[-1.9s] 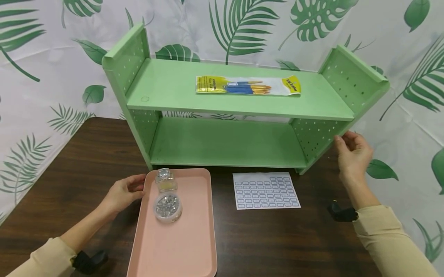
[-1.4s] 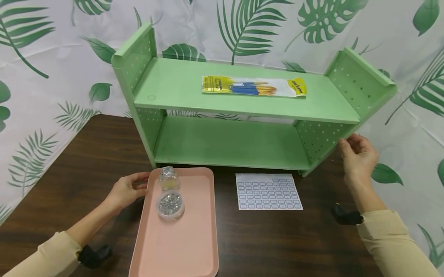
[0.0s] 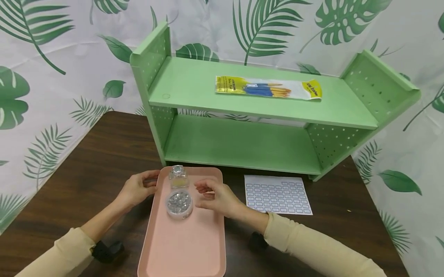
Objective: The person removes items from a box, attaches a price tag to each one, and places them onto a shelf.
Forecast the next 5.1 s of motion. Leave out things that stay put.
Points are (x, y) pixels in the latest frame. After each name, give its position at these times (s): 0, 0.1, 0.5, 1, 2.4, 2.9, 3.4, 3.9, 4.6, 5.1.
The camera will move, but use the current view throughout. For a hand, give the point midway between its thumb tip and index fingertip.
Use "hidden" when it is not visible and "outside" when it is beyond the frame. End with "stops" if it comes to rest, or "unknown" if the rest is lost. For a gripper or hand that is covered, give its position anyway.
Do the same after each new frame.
round clear jar of silver beads: (179, 205) (179, 205) (179, 204) (179, 204) (270, 198) (278, 221) (280, 222) stops
right hand: (198, 195) (195, 197) (187, 200) (183, 202) (276, 197) (284, 219) (287, 221) (288, 222) (294, 208) (309, 187)

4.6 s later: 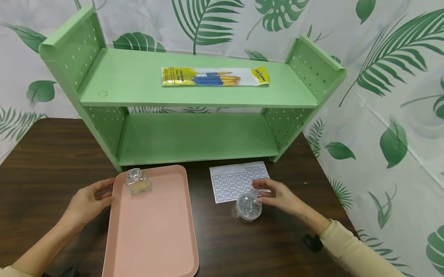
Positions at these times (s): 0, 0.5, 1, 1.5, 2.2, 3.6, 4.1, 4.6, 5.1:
white sheet of price labels: (241, 181) (241, 181) (242, 182) (241, 181) (242, 182) (244, 182) (244, 181) (245, 181) (241, 172)
small blue-bordered price sticker: (249, 168) (249, 168) (249, 169) (249, 169) (249, 169) (250, 169) (251, 167) (253, 166) (252, 158)
left hand: (118, 189) (118, 190) (118, 190) (112, 185) (202, 179) (216, 176) (217, 177) (216, 179) (217, 149)
right hand: (257, 191) (269, 170) (267, 169) (266, 170) (267, 170) (269, 169) (271, 168) (273, 167) (273, 161)

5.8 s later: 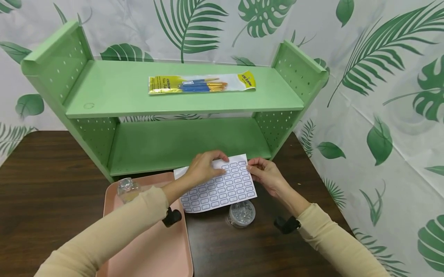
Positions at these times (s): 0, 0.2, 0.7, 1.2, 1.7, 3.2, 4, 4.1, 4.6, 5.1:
white sheet of price labels: (216, 185) (216, 185) (215, 186) (215, 187) (215, 188) (218, 194) stops

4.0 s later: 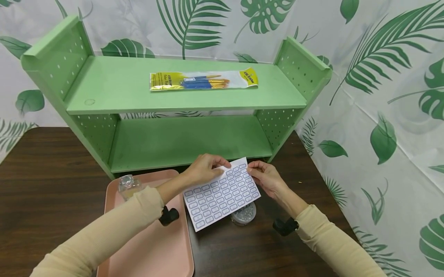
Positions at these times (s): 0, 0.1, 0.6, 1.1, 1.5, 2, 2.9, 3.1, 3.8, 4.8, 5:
white sheet of price labels: (220, 194) (220, 194) (220, 194) (219, 194) (220, 194) (220, 191) (221, 191) (220, 190) (234, 183) (236, 176) (236, 176)
small blue-bordered price sticker: (229, 172) (229, 172) (229, 172) (228, 172) (229, 172) (228, 171) (228, 171) (229, 171) (226, 169) (233, 196) (239, 202)
left hand: (229, 169) (229, 170) (230, 170) (229, 171) (228, 171) (226, 170) (227, 171) (228, 171) (224, 170) (231, 196) (237, 203)
right hand: (250, 169) (250, 169) (249, 168) (249, 168) (250, 168) (251, 168) (252, 169) (252, 168) (262, 170) (252, 184) (247, 201)

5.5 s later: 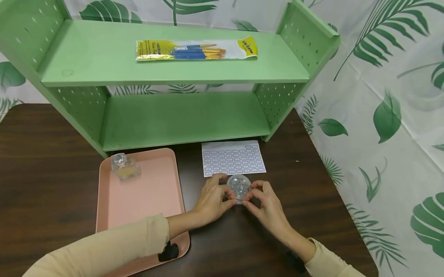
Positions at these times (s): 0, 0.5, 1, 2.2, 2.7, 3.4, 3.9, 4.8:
round clear jar of silver beads: (238, 189) (235, 187) (232, 183) stops
small blue-bordered price sticker: (239, 202) (236, 199) (233, 196) (233, 195) (233, 194) hidden hidden hidden
left hand: (237, 202) (234, 199) (231, 197) (229, 195) (230, 185) stops
right hand: (247, 203) (243, 200) (240, 196) (241, 195) (242, 194) (246, 192) (278, 141) (298, 96)

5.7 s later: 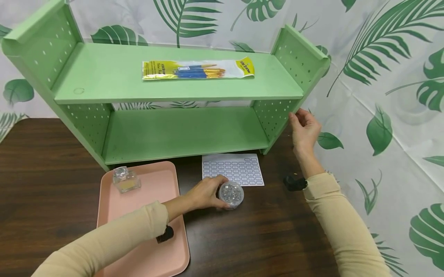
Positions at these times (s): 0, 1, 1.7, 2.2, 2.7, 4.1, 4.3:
round clear jar of silver beads: (231, 195) (234, 202) (209, 169) (140, 89) (110, 69) (109, 63) (109, 63)
small blue-bordered price sticker: hidden (239, 208) (213, 175) (142, 93) (119, 67) stops
left hand: (231, 194) (233, 199) (205, 164) (135, 85) (105, 57) (101, 51) (101, 50)

